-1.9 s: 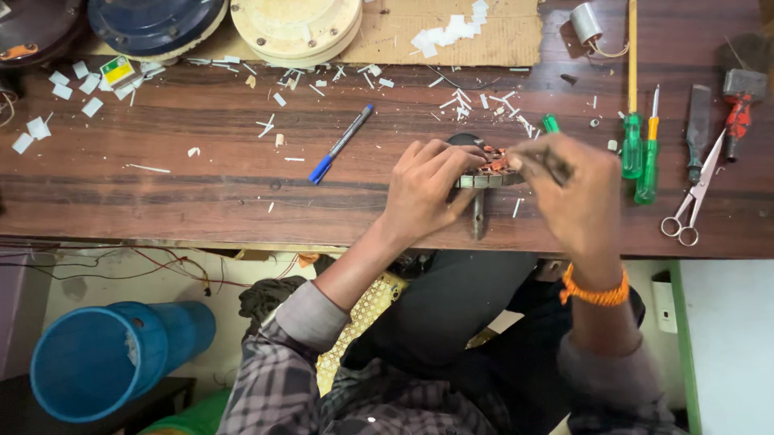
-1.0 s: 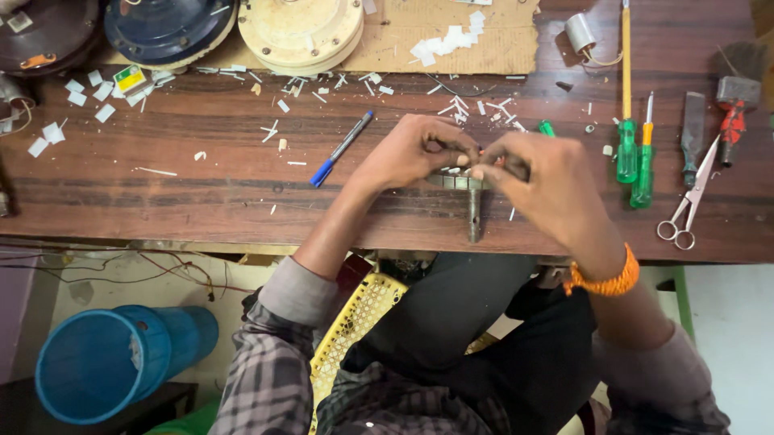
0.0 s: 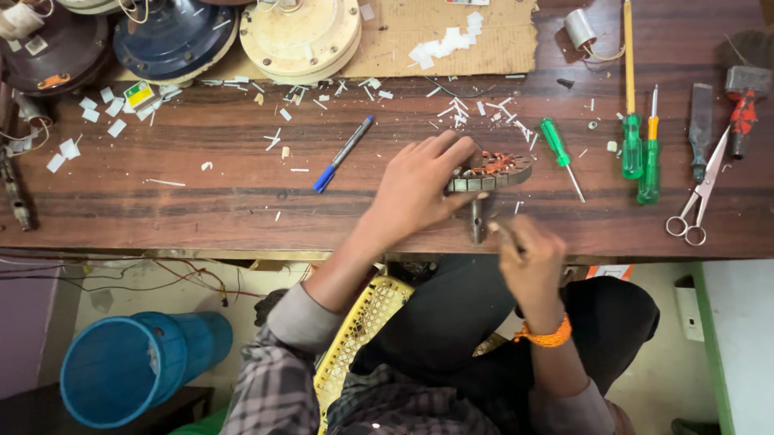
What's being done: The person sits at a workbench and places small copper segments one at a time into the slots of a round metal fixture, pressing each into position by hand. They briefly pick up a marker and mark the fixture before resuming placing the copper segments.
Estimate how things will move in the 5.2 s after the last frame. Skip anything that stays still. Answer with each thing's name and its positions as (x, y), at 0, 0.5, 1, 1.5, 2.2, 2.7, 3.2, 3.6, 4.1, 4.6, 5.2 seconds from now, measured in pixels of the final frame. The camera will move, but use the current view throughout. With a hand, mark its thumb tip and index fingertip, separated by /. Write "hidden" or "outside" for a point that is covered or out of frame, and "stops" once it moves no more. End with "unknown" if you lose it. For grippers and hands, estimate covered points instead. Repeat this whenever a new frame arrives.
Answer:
small dark stick tool: (512, 238) (530, 202) (539, 133) (528, 141) (508, 195) (498, 224) (535, 210) (537, 173) (525, 177) (512, 183) (529, 229)
left hand: (481, 195)/(472, 158) (471, 191)/(482, 161) (479, 194)/(479, 169) (499, 157)/(498, 141) (470, 163)/(482, 153) (477, 196)/(482, 157) (468, 198)/(473, 165) (471, 198)/(473, 166) (484, 202)/(467, 172) (471, 169)/(487, 155) (478, 198)/(490, 152)
right hand: (507, 228)/(501, 221) (510, 184)/(514, 170) (507, 136)/(517, 128) (492, 144)/(511, 131) (480, 202)/(483, 193) (494, 216)/(491, 210) (509, 197)/(515, 186) (510, 164)/(514, 156) (490, 145)/(509, 136) (476, 185)/(487, 171) (509, 216)/(516, 215)

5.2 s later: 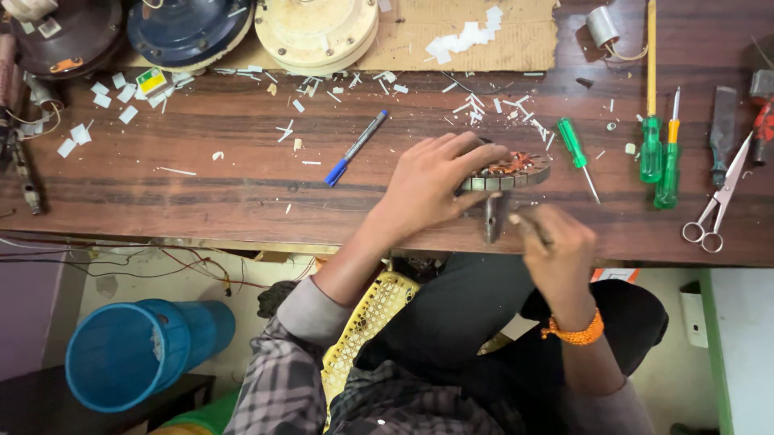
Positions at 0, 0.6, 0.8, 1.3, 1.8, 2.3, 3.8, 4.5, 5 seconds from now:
small dark stick tool: (538, 230) (559, 194) (561, 185) (586, 207) (581, 194) (566, 146) (519, 235) (559, 187) (565, 180)
left hand: (489, 196)/(503, 150) (490, 189)/(495, 163) (493, 191)/(498, 162) (497, 191)/(501, 161) (504, 190)/(500, 164) (503, 189)/(498, 166) (493, 194)/(503, 153) (488, 191)/(493, 162) (490, 194)/(493, 167)
right hand: (519, 215)/(525, 214) (527, 177)/(532, 165) (530, 172)/(534, 162) (547, 190)/(559, 178) (540, 179)/(548, 168) (532, 138)/(542, 127) (501, 220)/(504, 217) (526, 172)/(531, 162) (534, 166)/(535, 160)

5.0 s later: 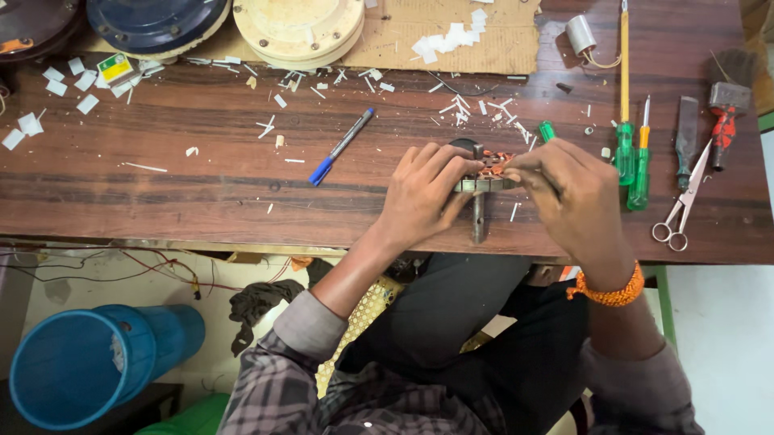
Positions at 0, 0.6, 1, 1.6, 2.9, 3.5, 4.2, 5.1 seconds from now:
small dark stick tool: (544, 181) (526, 186) (515, 189) (488, 240) hidden (508, 208) (508, 238) (519, 140)
left hand: (471, 194)/(475, 168) (487, 159)/(462, 150) (474, 167)/(485, 161) (470, 197)/(473, 158) (484, 162)/(469, 109) (463, 169)/(477, 162) (471, 203)/(460, 166) (485, 207)/(465, 174)
right hand: (515, 167)/(516, 162) (480, 140)/(515, 130) (476, 190)/(491, 176) (483, 234)/(479, 226) (486, 141)/(500, 132) (479, 202)/(486, 191) (492, 225)/(497, 223) (491, 137)/(496, 132)

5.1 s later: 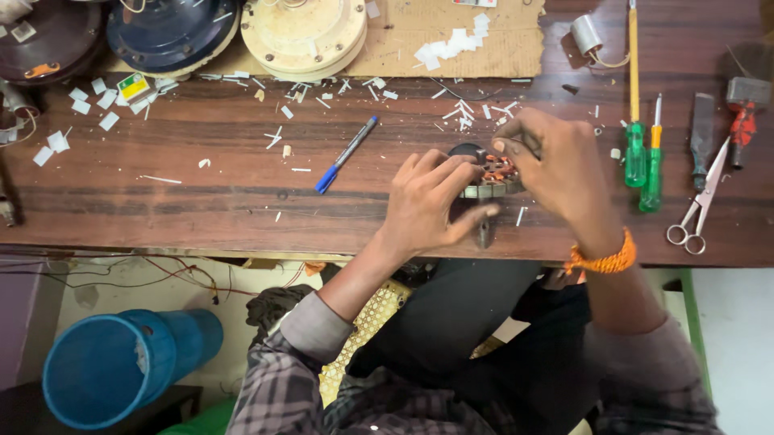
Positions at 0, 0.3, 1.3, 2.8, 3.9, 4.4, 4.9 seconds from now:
permanent marker: (348, 152) (348, 152) (348, 152) (348, 152) (334, 155) (439, 304) (451, 376)
blue marker cap: (327, 180) (327, 180) (327, 180) (327, 180) (310, 182) (380, 290) (432, 360)
small dark stick tool: (527, 143) (519, 168) (495, 243) (533, 141) (500, 266) hidden hidden
left hand: (494, 210)/(472, 178) (491, 166)/(481, 133) (480, 210)/(480, 160) (503, 165)/(506, 142) (325, 190)/(303, 165) (382, 315)/(383, 289) (421, 376)/(428, 354)
right hand: (499, 140)/(504, 135) (491, 147)/(502, 135) (481, 230)/(484, 228) (499, 143)/(511, 133) (482, 251)/(491, 252) (477, 363)/(469, 282) (427, 397)/(444, 375)

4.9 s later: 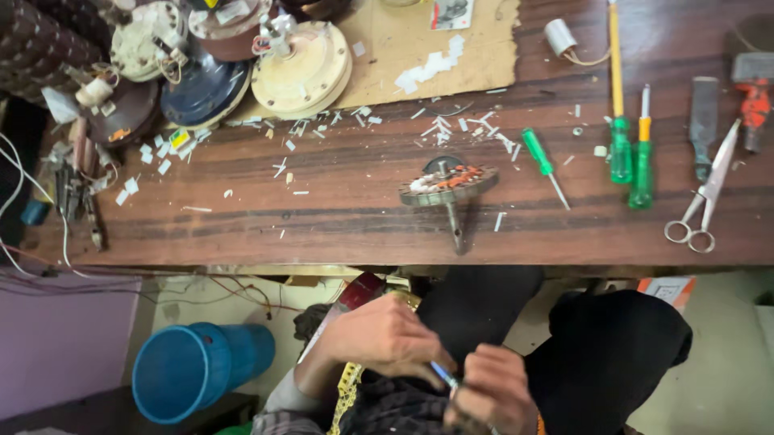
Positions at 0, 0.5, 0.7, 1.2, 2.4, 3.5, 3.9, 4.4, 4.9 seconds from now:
round metal stator with copper windings and shaft: (449, 186) (449, 186) (463, 188) (477, 191) (467, 188) (450, 188) stops
permanent marker: (457, 387) (655, 321) (581, 244) (595, 227) (592, 210) (450, 257) (464, 275) (492, 295) (299, 175)
blue marker cap: (440, 371) (431, 246) (426, 189) (448, 200) (446, 193) (396, 263) (417, 271) (353, 239) (285, 205)
left hand: (433, 388)/(441, 366) (417, 235)/(407, 205) (489, 224)/(480, 185) (510, 229)/(502, 196) (506, 219)/(504, 188) (403, 243)/(415, 247) (424, 251)/(432, 254) (451, 267)/(457, 267) (293, 196)/(288, 188)
right hand: (438, 408)/(456, 387) (627, 303)/(658, 267) (538, 224)/(550, 199) (533, 221)/(536, 209) (535, 210)/(537, 194) (428, 262)/(428, 249) (435, 281)/(449, 253) (454, 282)/(470, 282) (513, 270)/(502, 275)

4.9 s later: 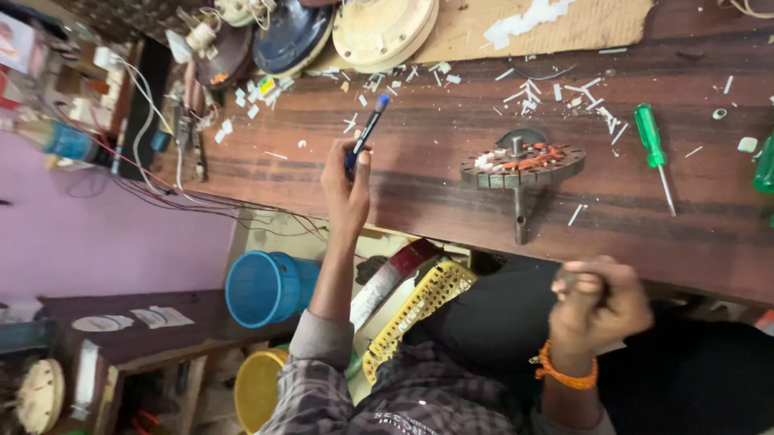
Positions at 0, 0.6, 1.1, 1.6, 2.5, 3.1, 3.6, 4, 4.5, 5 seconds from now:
round metal stator with copper windings and shaft: (521, 164) (521, 164) (521, 164) (521, 164) (521, 164) (521, 164) (521, 164) (530, 163) (532, 165) (545, 166)
permanent marker: (366, 133) (401, 144) stops
blue marker cap: (351, 162) (375, 165) stops
small dark stick tool: (578, 288) (648, 287) (675, 266) (688, 300) (662, 306) (644, 310) (618, 300) (622, 271) (627, 239) (676, 216)
left hand: (366, 150)/(363, 141) (340, 136)/(333, 131) (334, 132)/(338, 132) (385, 246)/(407, 230) outside outside outside (523, 203)/(514, 155) (561, 198)/(562, 150) (569, 185)/(569, 152)
right hand: (589, 265)/(575, 267) (685, 271)/(650, 281) (720, 245)/(681, 268) (724, 280)/(693, 292) (767, 320)/(734, 321) (673, 294)/(651, 303) (641, 278)/(623, 283) (537, 189)/(559, 178) (596, 222)/(595, 226) (637, 201)/(642, 193)

